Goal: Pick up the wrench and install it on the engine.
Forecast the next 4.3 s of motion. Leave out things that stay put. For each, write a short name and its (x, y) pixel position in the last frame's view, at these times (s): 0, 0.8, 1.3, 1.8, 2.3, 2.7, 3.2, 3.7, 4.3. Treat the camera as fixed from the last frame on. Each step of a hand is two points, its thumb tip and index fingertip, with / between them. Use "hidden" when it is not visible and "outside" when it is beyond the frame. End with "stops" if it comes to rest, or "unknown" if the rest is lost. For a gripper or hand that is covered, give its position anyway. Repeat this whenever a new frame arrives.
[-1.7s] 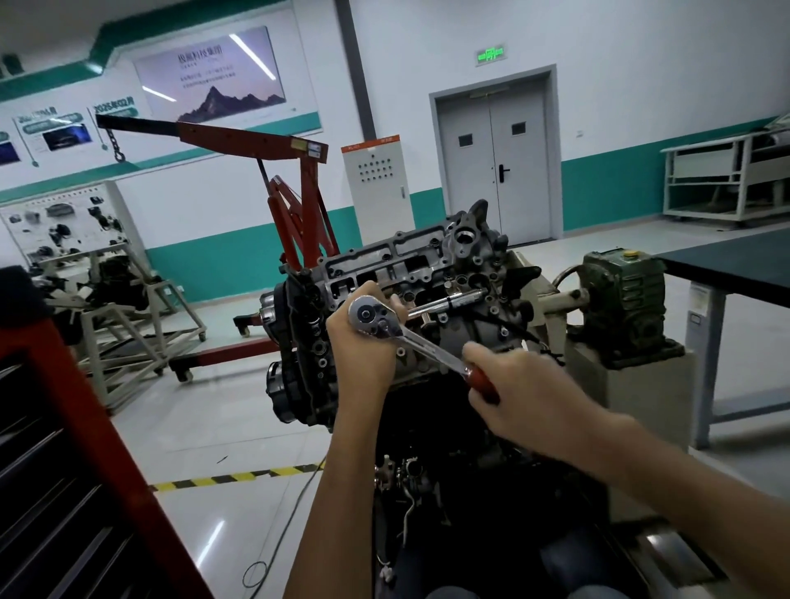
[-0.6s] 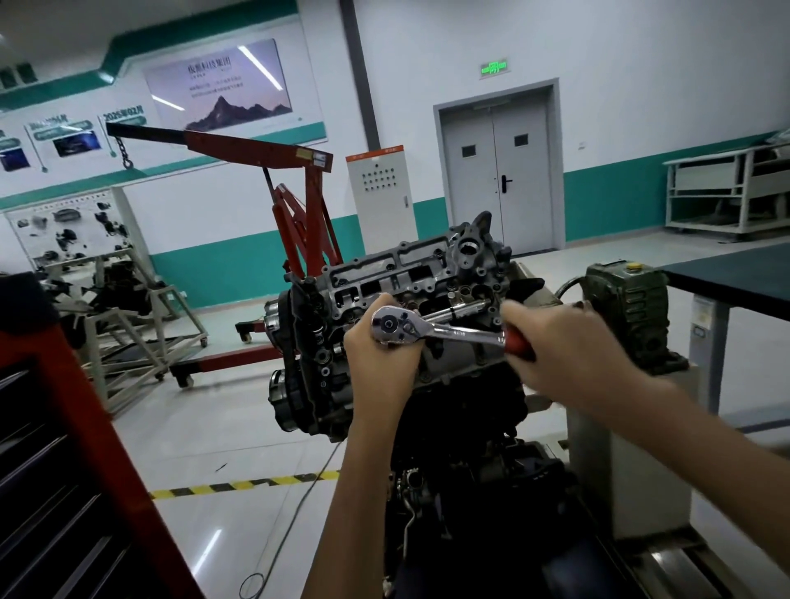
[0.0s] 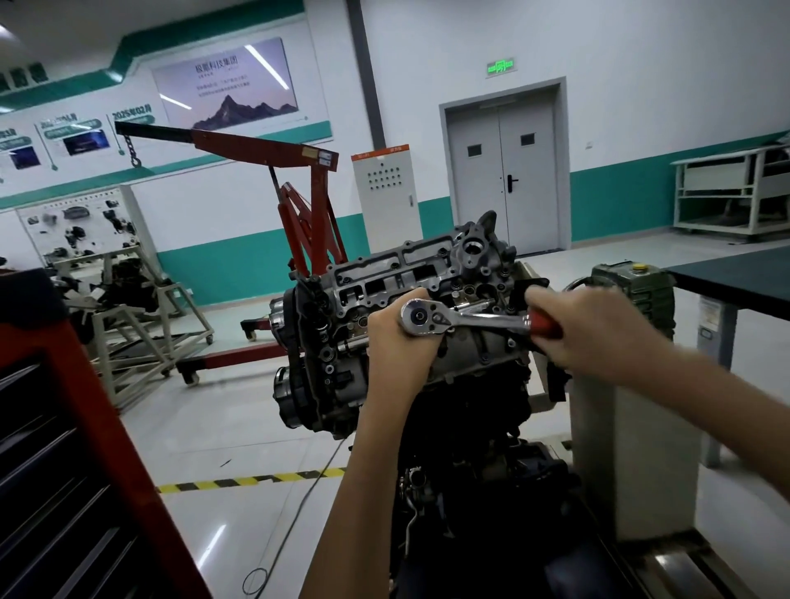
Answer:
chrome ratchet wrench with red handle: (475, 321) (423, 334) (429, 369) (456, 321) (441, 353) (439, 346) (465, 312) (429, 371) (440, 372)
left hand: (436, 316)/(423, 329) (385, 329)/(381, 340) (426, 297)/(416, 315) (419, 318)/(405, 331) (415, 295)/(409, 318) (416, 308)/(409, 321) (435, 311)/(423, 330) (422, 303)/(414, 318) (429, 314)/(419, 324)
right hand: (529, 336)/(534, 325) (479, 344)/(475, 328) (428, 444)/(441, 449) (513, 331)/(514, 320) (479, 400)/(483, 390) (476, 398)/(487, 393) (522, 314)/(524, 298) (434, 439)/(452, 445) (456, 432)/(464, 424)

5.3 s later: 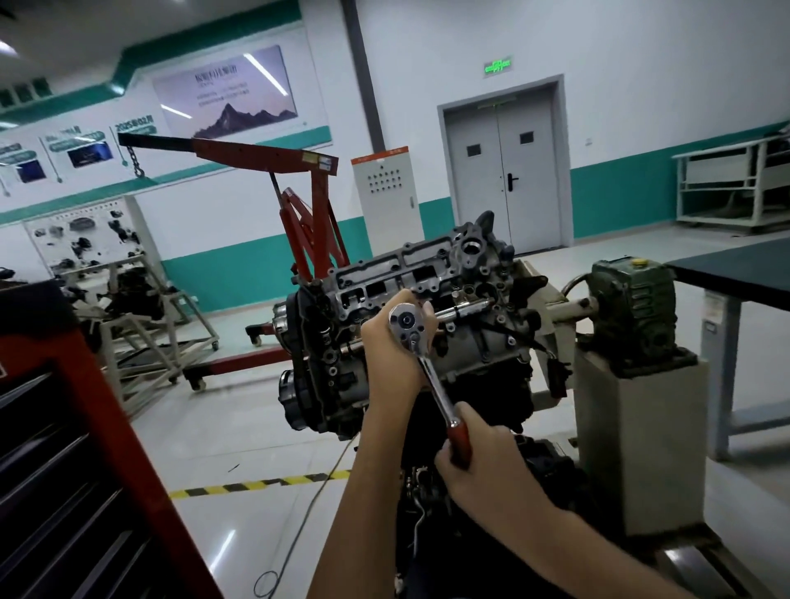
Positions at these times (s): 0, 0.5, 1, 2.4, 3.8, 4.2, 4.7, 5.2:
chrome ratchet wrench with red handle: (432, 377) (442, 358) (438, 329) (429, 372) (436, 369) (470, 317) (442, 373) (458, 341)
left hand: (432, 304)/(416, 329) (415, 323)/(408, 327) (401, 316)/(389, 337) (417, 302)/(411, 319) (434, 316)/(426, 314) (430, 315)/(415, 331) (440, 297)/(424, 327) (431, 313)/(412, 330)
right hand: (437, 445)/(446, 440) (478, 406)/(482, 393) (496, 339)/(494, 332) (438, 437)/(447, 432) (436, 443)/(447, 442) (531, 333)/(524, 313) (444, 444)/(454, 438) (509, 376)/(505, 363)

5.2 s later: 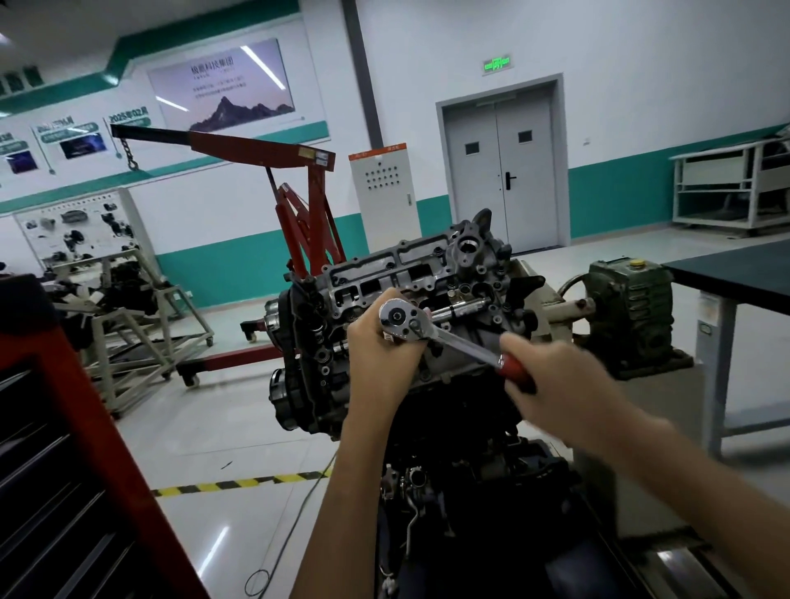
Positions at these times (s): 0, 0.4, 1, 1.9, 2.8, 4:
chrome ratchet wrench with red handle: (453, 342) (450, 366) (423, 376) (423, 374) (430, 367) (444, 330)
left hand: (425, 313)/(406, 331) (439, 297)/(419, 329) (425, 290)/(417, 313) (417, 289)/(404, 319) (419, 278)/(416, 323) (411, 294)/(397, 334)
right hand: (504, 380)/(501, 366) (473, 435)/(471, 424) (419, 455)/(429, 457) (411, 448)/(446, 461) (439, 430)/(459, 444) (498, 344)/(507, 339)

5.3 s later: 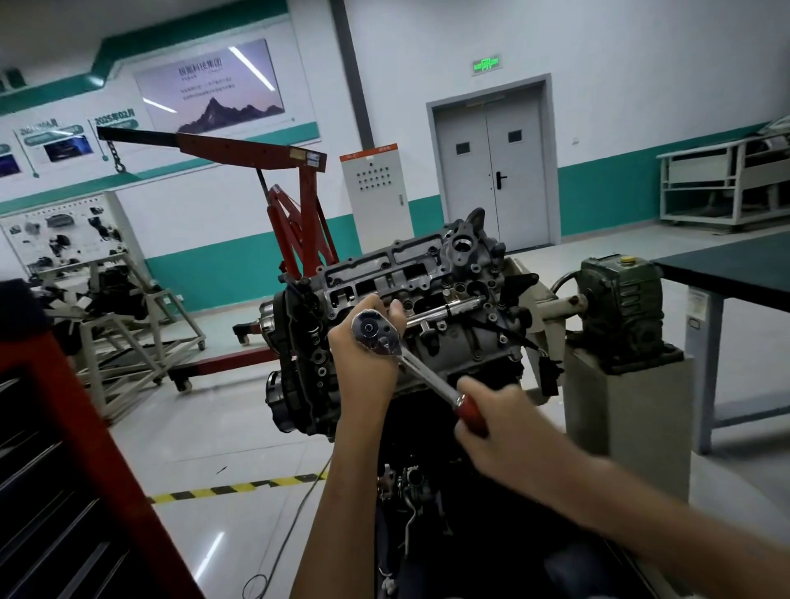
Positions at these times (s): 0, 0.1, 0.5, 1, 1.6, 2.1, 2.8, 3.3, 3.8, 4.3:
chrome ratchet wrench with red handle: (418, 368) (427, 347) (440, 351) (452, 320) (412, 367) (434, 339) (421, 326) (415, 362) (421, 366) (432, 324)
left hand: (398, 302)/(395, 334) (395, 305)/(379, 337) (416, 300)/(401, 326) (422, 309)/(396, 333) (391, 305)/(385, 315) (402, 308)/(391, 325) (385, 321)/(376, 338) (387, 305)/(379, 327) (408, 285)/(405, 316) (405, 256)/(414, 291)
right hand: (452, 421)/(463, 416) (478, 374)/(477, 368) (478, 399)/(486, 396) (506, 326)/(509, 318) (436, 428)/(448, 423) (480, 374)/(480, 362) (479, 328)/(476, 318) (451, 411)/(453, 399) (416, 434)/(454, 446) (446, 377)/(482, 397)

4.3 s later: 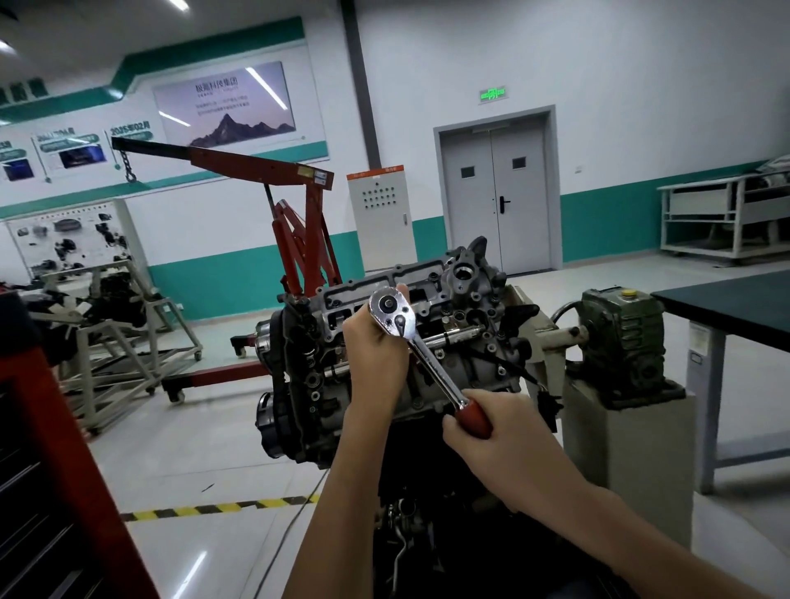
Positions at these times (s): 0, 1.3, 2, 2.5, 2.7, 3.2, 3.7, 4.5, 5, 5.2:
chrome ratchet wrench with red handle: (428, 359) (454, 350) (434, 387) (438, 360) (424, 401) (443, 334) (438, 389) (421, 395) (438, 344) (420, 399)
left hand: (404, 287)/(411, 324) (415, 299)/(408, 349) (414, 303)/(414, 345) (400, 312)/(402, 344) (402, 311)/(422, 337) (407, 322)/(400, 354) (412, 308)/(408, 349) (389, 311)/(408, 331) (399, 316)/(392, 351) (396, 312)/(412, 321)
right hand: (441, 416)/(477, 440) (492, 380)/(509, 390) (446, 439)/(472, 461) (480, 387)/(496, 388) (430, 463)/(455, 474) (496, 322)/(504, 309) (464, 439)/(478, 436) (441, 453)/(454, 453) (491, 346)/(491, 331) (429, 462)/(445, 462)

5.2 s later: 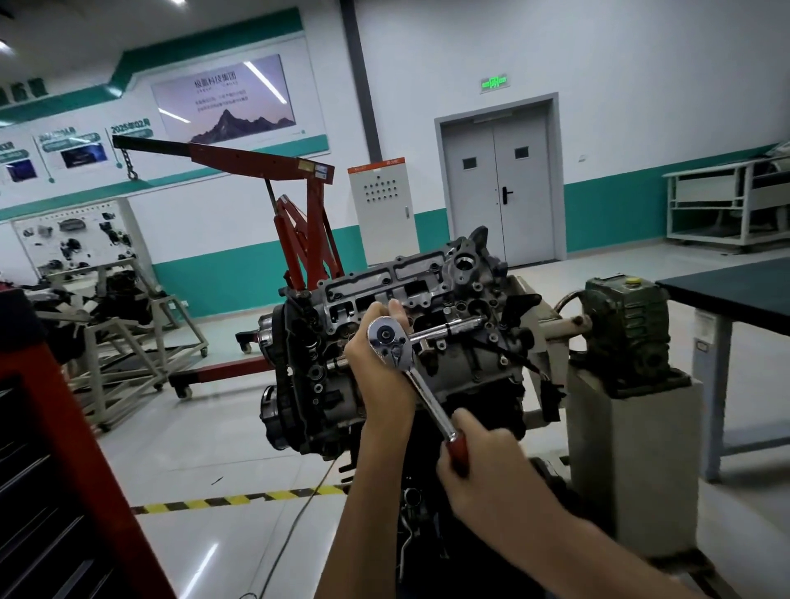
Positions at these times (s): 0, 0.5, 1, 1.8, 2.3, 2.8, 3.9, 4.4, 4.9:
chrome ratchet wrench with red handle: (421, 388) (445, 309) (434, 375) (433, 379) (425, 365) (442, 327) (431, 361) (436, 333) (431, 382)
left hand: (395, 301)/(411, 310) (405, 321)/(406, 341) (405, 302)/(402, 339) (408, 300)/(405, 338) (385, 298)/(393, 336) (407, 307)/(397, 341) (391, 300)/(394, 337) (399, 308)/(392, 345) (406, 293)/(413, 330)
right hand: (431, 450)/(446, 450) (501, 287)/(496, 272) (462, 419)/(476, 415) (459, 424)/(475, 428) (463, 391)/(480, 389) (490, 317)/(493, 305) (471, 381)/(488, 381) (484, 327)/(493, 319) (433, 442)/(450, 459)

